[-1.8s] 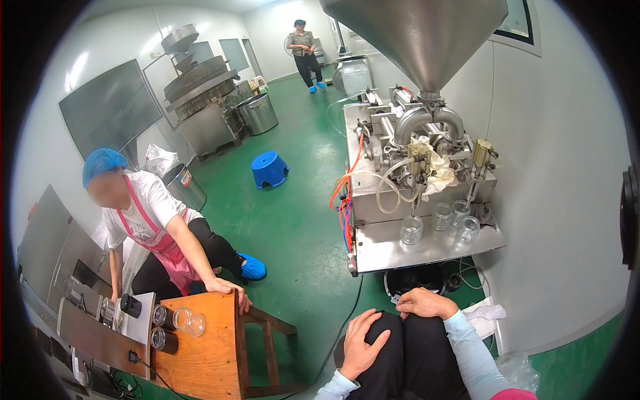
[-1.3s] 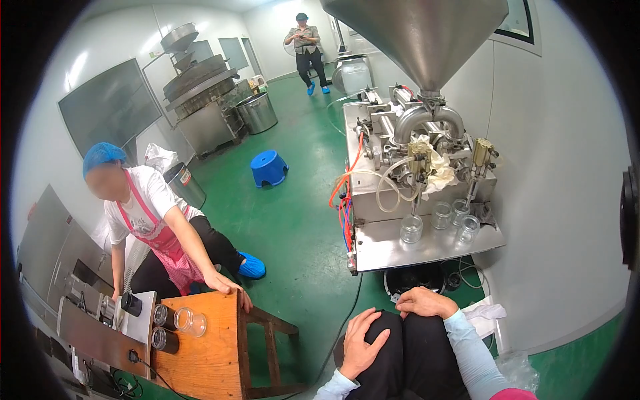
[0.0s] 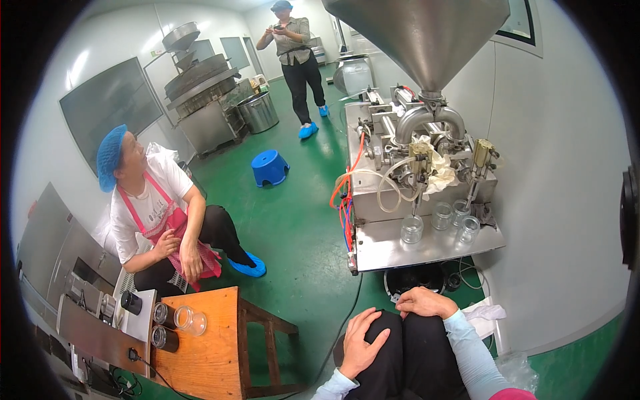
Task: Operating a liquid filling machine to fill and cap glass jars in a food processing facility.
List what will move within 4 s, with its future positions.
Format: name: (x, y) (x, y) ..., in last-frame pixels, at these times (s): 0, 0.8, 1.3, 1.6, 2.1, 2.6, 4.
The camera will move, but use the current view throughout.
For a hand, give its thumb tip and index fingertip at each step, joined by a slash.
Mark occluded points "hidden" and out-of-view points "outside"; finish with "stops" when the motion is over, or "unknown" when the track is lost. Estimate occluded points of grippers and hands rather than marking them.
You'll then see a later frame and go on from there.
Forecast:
left hand: (386, 331)/(379, 313) (390, 329)/(381, 311) (383, 332)/(376, 314) (384, 333)/(377, 315) (356, 317)/(354, 305) (332, 263)/(335, 266) (323, 302)/(332, 302)
right hand: (399, 307)/(399, 309) (401, 306)/(400, 307) (398, 307)/(398, 309) (403, 305)/(401, 305) (406, 250)/(429, 220) (402, 247)/(420, 222) (402, 248)/(419, 223)

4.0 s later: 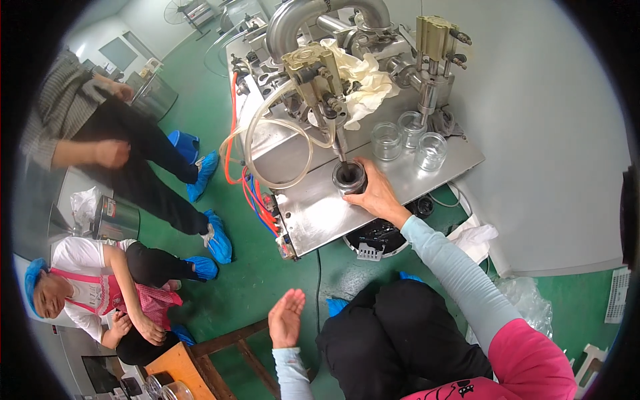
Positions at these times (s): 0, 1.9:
left hand: (280, 298)/(290, 290) (390, 399)/(370, 374)
right hand: (345, 199)/(356, 157) outside/(436, 391)

